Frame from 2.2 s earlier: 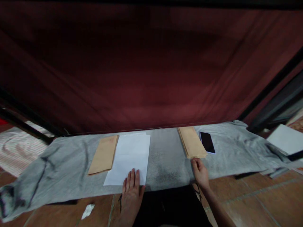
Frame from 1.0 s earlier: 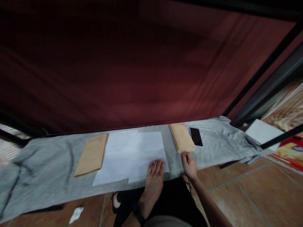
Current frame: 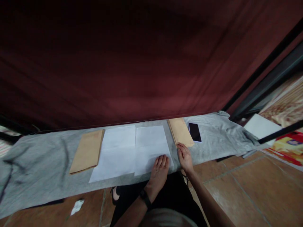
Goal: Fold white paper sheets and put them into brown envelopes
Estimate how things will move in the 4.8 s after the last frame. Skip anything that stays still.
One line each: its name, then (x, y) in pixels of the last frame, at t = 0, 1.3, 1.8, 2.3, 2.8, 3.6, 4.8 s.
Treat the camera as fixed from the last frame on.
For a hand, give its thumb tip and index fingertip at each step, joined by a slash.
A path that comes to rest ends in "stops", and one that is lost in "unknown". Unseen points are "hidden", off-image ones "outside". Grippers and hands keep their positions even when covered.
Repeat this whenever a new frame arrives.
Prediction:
left hand: (164, 168)/(169, 159) (158, 165)/(162, 156) (162, 161)/(161, 152) (155, 142)/(152, 135) (157, 134)/(154, 127) (156, 147)/(155, 139) (147, 171)/(148, 161)
right hand: (180, 150)/(176, 147) (164, 156)/(160, 152) (164, 159)/(162, 150) (163, 158)/(161, 150) (162, 158)/(161, 150) (163, 159)/(161, 150) (168, 164)/(167, 153)

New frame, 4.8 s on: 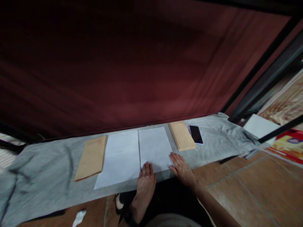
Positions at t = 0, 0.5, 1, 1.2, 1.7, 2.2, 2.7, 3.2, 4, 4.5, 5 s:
white paper sheet: (155, 149) (156, 150) (159, 155) (158, 153) (157, 150) stops
left hand: (150, 175)/(151, 165) (146, 177)/(152, 172) (146, 172)/(147, 172) (145, 164)/(145, 168) (143, 155)/(142, 158) (142, 150)/(141, 151) (143, 150)/(141, 149) (147, 148)/(146, 145) (152, 150)/(148, 143) stops
right hand: (171, 167)/(170, 156) (175, 168)/(170, 162) (178, 162)/(176, 163) (176, 158)/(174, 157) (173, 151)/(173, 145) (171, 147)/(171, 144) (164, 150)/(164, 143) (157, 153)/(158, 145) (164, 149)/(167, 142) (155, 147)/(156, 140) (165, 149)/(168, 142)

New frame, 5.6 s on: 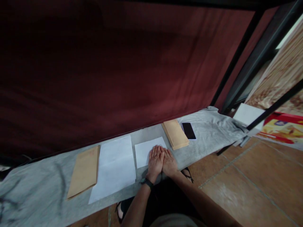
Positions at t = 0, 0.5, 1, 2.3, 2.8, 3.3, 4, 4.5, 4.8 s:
left hand: (161, 154)/(160, 147) (145, 157)/(140, 151) (141, 159)/(135, 153) (142, 161)/(138, 149) (155, 159)/(152, 150) (152, 151)/(148, 144) (147, 161)/(146, 152) (150, 158)/(145, 151) (150, 158)/(144, 151)
right hand: (159, 161)/(158, 150) (159, 159)/(158, 150) (159, 158)/(158, 150) (160, 161)/(154, 167) (159, 160)/(157, 151) (159, 158)/(157, 150) (146, 154)/(145, 148) (156, 149)/(159, 141) (158, 151)/(163, 142)

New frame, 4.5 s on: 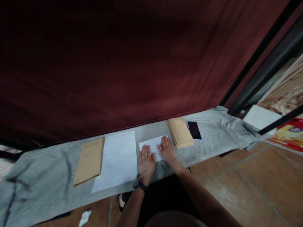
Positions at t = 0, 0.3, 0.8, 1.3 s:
left hand: (153, 155)/(148, 147) (154, 154)/(147, 147) (153, 154)/(147, 147) (161, 155)/(156, 147)
right hand: (160, 146)/(163, 138) (162, 148)/(167, 140) (164, 157)/(163, 149) (164, 158)/(163, 149)

